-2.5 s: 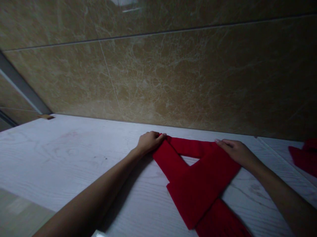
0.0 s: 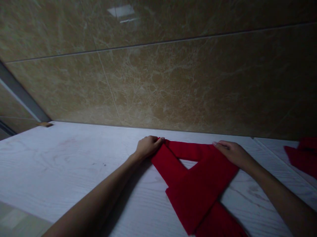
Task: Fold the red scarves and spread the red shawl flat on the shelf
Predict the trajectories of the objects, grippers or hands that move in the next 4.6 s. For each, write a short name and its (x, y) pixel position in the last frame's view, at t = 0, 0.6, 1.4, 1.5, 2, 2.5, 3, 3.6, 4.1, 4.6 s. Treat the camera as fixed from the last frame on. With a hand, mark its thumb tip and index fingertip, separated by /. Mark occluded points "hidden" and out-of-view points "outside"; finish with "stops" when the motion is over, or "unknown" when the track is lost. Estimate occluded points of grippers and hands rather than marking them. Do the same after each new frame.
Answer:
left hand: (163, 138)/(158, 148) (163, 138)/(158, 147) (163, 138)/(158, 142) (163, 137)/(159, 138) (176, 150)/(177, 145) (177, 151)/(177, 143) (175, 149)/(175, 142) (174, 148)/(175, 146) stops
right hand: (212, 143)/(216, 153) (211, 143)/(216, 153) (211, 143)/(215, 150) (212, 142)/(212, 145) (200, 151)/(197, 144) stops

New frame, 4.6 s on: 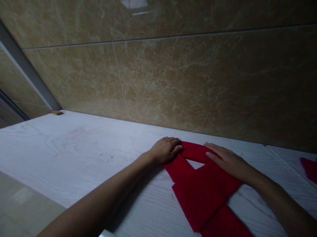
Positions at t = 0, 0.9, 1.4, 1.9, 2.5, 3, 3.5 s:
left hand: (181, 147)/(182, 144) (167, 134)/(162, 140) (169, 134)/(165, 142) stops
right hand: (206, 153)/(202, 146) (226, 144)/(229, 154) (225, 143)/(226, 155) (225, 143)/(226, 155) (225, 143)/(225, 155) (224, 144)/(226, 155) (225, 144)/(228, 155)

